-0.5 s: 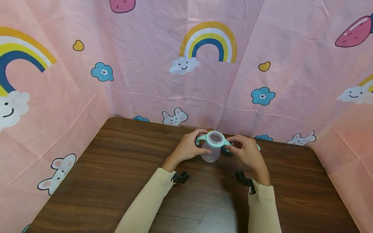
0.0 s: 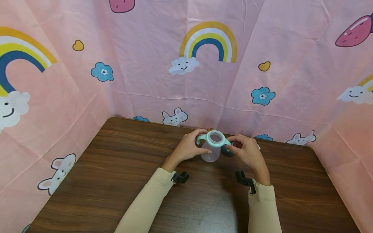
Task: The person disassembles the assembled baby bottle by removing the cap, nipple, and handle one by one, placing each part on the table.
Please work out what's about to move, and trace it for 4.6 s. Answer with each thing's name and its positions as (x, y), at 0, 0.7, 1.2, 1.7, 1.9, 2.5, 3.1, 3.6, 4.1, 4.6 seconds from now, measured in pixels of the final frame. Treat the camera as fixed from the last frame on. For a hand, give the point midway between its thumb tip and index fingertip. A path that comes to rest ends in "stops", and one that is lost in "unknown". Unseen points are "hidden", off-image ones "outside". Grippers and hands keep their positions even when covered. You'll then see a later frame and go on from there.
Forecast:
mint green bottle handle ring: (216, 138) (215, 138) (215, 139) (215, 139) (215, 139) (215, 138) (215, 138) (217, 137) (220, 134) (227, 130)
right hand: (220, 144) (220, 144) (219, 145) (220, 145) (220, 145) (219, 145) (219, 144) (220, 144) (224, 142) (230, 138)

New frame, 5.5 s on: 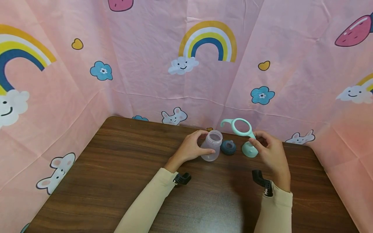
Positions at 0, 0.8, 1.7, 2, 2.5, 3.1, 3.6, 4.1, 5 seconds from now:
mint green bottle handle ring: (241, 127) (257, 132) (271, 141) (273, 145) (274, 149) (272, 151) (271, 151) (270, 152) hidden
right hand: (244, 138) (257, 144) (269, 152) (270, 155) (270, 158) (267, 162) stops

